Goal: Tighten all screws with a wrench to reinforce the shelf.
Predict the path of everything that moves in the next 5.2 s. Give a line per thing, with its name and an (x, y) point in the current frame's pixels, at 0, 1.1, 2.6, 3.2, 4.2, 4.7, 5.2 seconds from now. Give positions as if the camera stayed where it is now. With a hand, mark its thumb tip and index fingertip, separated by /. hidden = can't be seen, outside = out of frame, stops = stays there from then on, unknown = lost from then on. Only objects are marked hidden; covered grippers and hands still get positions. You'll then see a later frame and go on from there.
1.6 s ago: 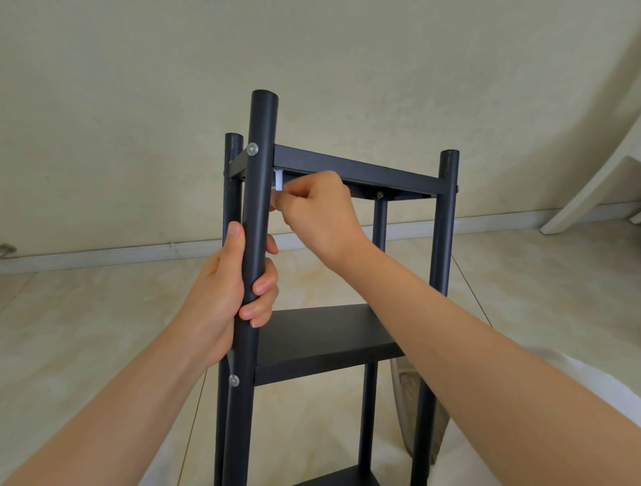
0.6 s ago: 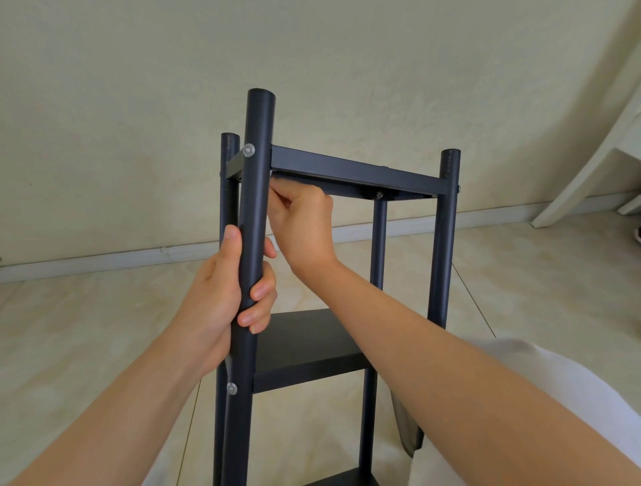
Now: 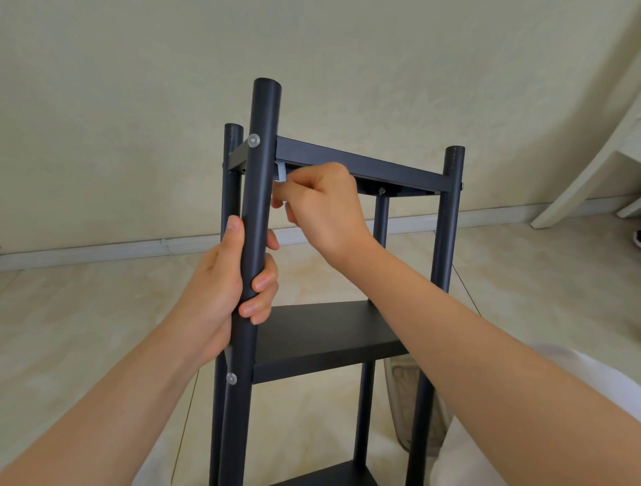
black three-tier metal shelf: (320, 336) (321, 337) (330, 340) (310, 298) (270, 305) (274, 309) (253, 316)
small silver wrench: (281, 176) hidden (434, 212) (420, 186) (337, 179) (312, 187) (286, 182)
left hand: (235, 210)/(281, 248) (243, 211)/(290, 249) (240, 209)/(284, 244) (198, 184)/(244, 223) (114, 215)/(169, 245) (143, 213)/(155, 215) (280, 233)/(307, 226)
right hand: (281, 193)/(290, 215) (280, 179)/(284, 206) (428, 225)/(422, 229) (412, 194)/(398, 205) (326, 194)/(320, 217) (305, 209)/(294, 222) (283, 203)/(267, 219)

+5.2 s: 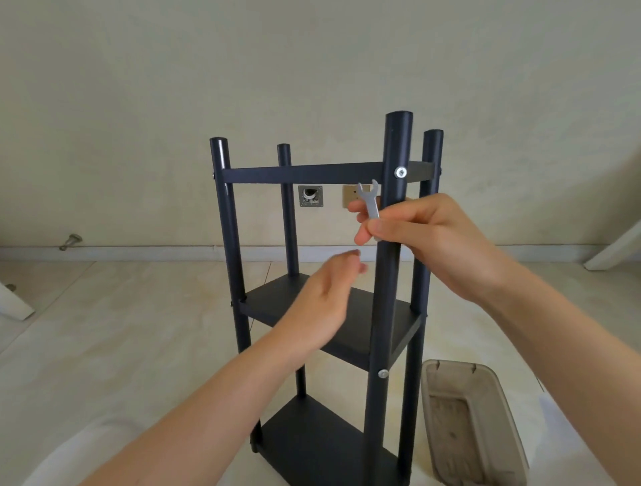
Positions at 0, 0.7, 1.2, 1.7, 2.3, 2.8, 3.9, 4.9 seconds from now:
black three-tier metal shelf: (335, 316) (368, 329) (377, 328) (377, 342) (383, 347) (388, 351) (382, 350) (378, 353)
small silver wrench: (373, 207) (336, 188) (359, 190) (361, 207) (357, 194) (350, 193) (350, 197) (344, 192)
left hand: (354, 249)/(373, 245) (373, 263)/(366, 303) (341, 234)/(348, 282) (327, 236)/(340, 290) (333, 239)/(347, 294) (341, 249)/(348, 299) (335, 250)/(343, 300) (333, 252)/(343, 301)
right hand: (368, 224)/(353, 236) (333, 203)/(325, 230) (351, 211)/(344, 230) (359, 216)/(354, 240) (358, 201)/(351, 227) (350, 199)/(349, 233) (351, 208)/(358, 227) (338, 204)/(351, 224)

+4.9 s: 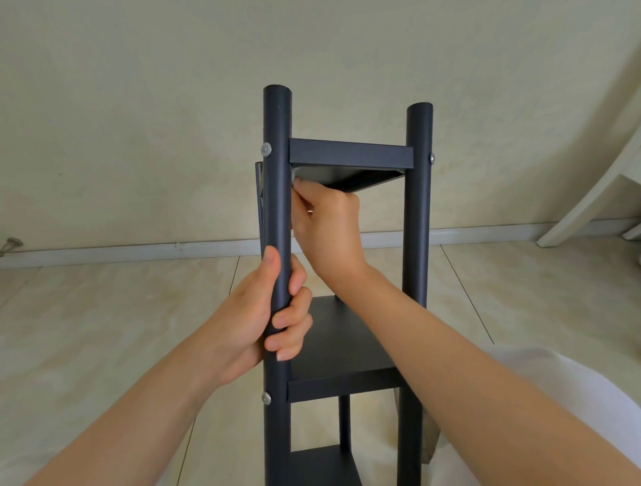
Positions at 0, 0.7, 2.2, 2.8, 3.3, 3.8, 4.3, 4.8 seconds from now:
black three-tier metal shelf: (333, 345) (332, 346) (324, 348) (313, 338) (320, 333) (317, 313) (325, 313) (318, 313)
small silver wrench: (293, 177) (311, 180) (292, 179) (362, 180) (378, 184) (365, 167) (353, 168) (303, 172)
left hand: (278, 241)/(297, 292) (284, 240)/(300, 294) (274, 246)/(289, 297) (297, 260)/(269, 290) (304, 264)/(278, 282) (269, 225)/(264, 265) (264, 221)/(260, 259) (243, 228)/(218, 209)
right hand: (291, 191)/(301, 211) (308, 189)/(325, 215) (291, 189)/(299, 226) (362, 193)/(348, 212) (368, 197)/(358, 207) (360, 186)/(345, 195) (347, 189)/(332, 202) (305, 192)/(287, 203)

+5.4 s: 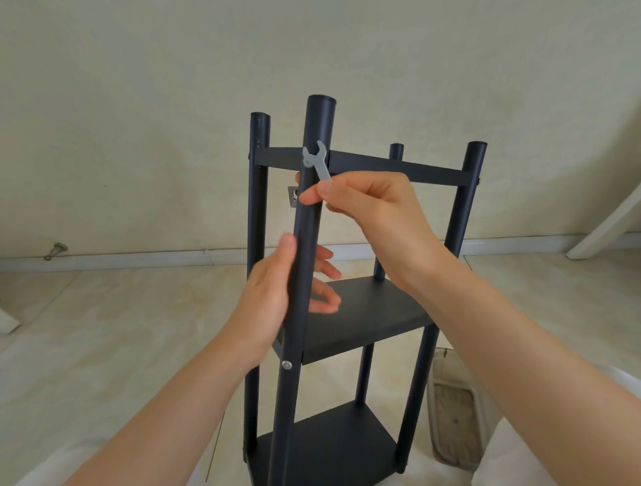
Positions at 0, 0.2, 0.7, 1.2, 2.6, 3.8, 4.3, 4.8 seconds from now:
black three-tier metal shelf: (339, 316) (337, 316) (340, 323) (356, 339) (359, 339) (364, 345) (361, 346) (357, 346)
small silver wrench: (322, 171) (320, 169) (345, 212) (344, 203) hidden hidden hidden (338, 200)
left hand: (295, 229)/(333, 255) (315, 239)/(324, 271) (314, 238)/(323, 268) (327, 241)/(333, 282) (323, 233)/(330, 281) (325, 239)/(329, 289) (319, 238)/(324, 289) (306, 241)/(320, 286)
right hand: (324, 187)/(308, 200) (322, 186)/(305, 200) (341, 221)/(331, 235) (334, 215)/(336, 235) (326, 198)/(315, 216) (343, 203)/(334, 229) (340, 198)/(327, 216) (334, 212)/(329, 240)

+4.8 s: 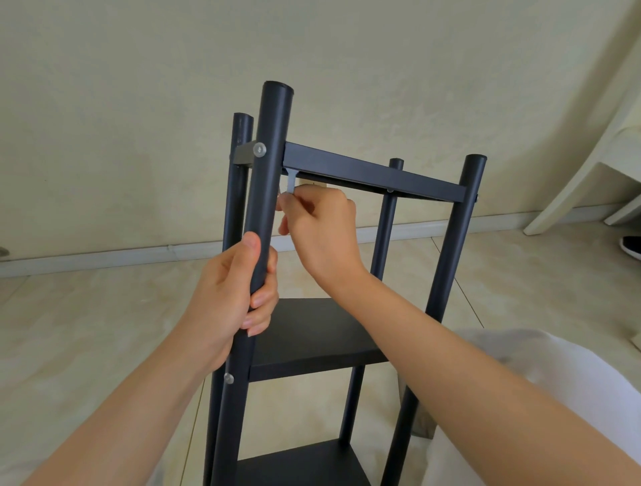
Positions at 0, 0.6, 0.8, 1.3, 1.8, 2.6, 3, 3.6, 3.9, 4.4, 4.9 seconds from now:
black three-tier metal shelf: (312, 335) (315, 335) (313, 335) (307, 336) (308, 329) (310, 338) (289, 314) (274, 304) (279, 305) (275, 295) (275, 295)
small silver wrench: (290, 184) (292, 179) (286, 178) (299, 185) (311, 192) (283, 178) (273, 131) (275, 127) (275, 130) (264, 203) (309, 267)
left hand: (252, 229)/(274, 276) (259, 223)/(271, 279) (258, 222)/(276, 278) (263, 228)/(285, 271) (260, 225)/(280, 262) (306, 243)/(306, 258) (303, 228)/(299, 236) (284, 340)/(253, 311) (296, 357)/(286, 357) (289, 326)/(286, 342) (262, 304)/(278, 326)
right hand: (288, 197)/(283, 226) (290, 187)/(297, 220) (284, 190)/(279, 223) (286, 182)/(281, 206) (308, 208)/(296, 223) (281, 195)/(265, 207) (273, 161)/(255, 167) (267, 154)/(251, 154) (270, 156)/(252, 153) (258, 221)/(244, 223) (302, 278)/(288, 281)

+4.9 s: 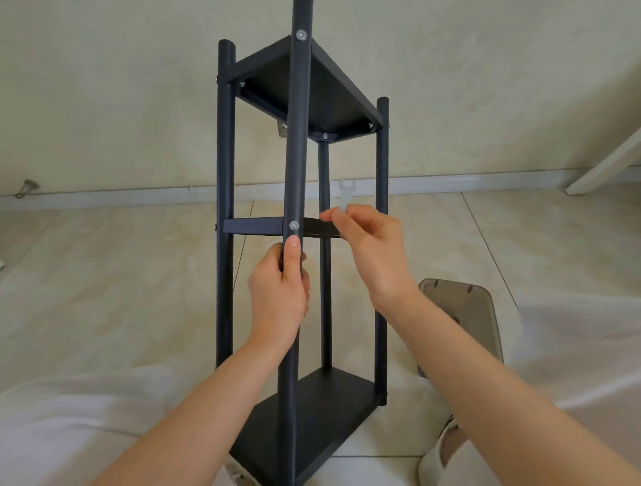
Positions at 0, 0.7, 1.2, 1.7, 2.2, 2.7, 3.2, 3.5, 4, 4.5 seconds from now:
black three-tier metal shelf: (306, 228) (323, 245) (333, 255) (334, 253) (330, 258) (329, 259) (336, 262) (339, 261) (325, 230) (329, 226)
small silver wrench: (344, 200) (315, 271) (314, 259) (312, 252) (308, 255) (306, 257) (308, 256) (315, 258) (305, 240) (308, 233)
left hand: (292, 236)/(307, 260) (285, 233)/(306, 272) (288, 238)/(310, 273) (290, 231)/(308, 265) (287, 236)/(304, 266) (289, 237)/(305, 268) (295, 237)/(308, 271) (301, 233)/(311, 272) (278, 215)/(294, 255) (285, 213)/(292, 256)
right hand: (334, 212)/(321, 214) (315, 280)/(310, 298) (312, 264)/(306, 281) (313, 261)/(304, 273) (306, 262)/(301, 275) (303, 261)/(298, 274) (304, 264)/(299, 276) (312, 262)/(308, 282) (309, 253)/(297, 266) (308, 237)/(303, 258)

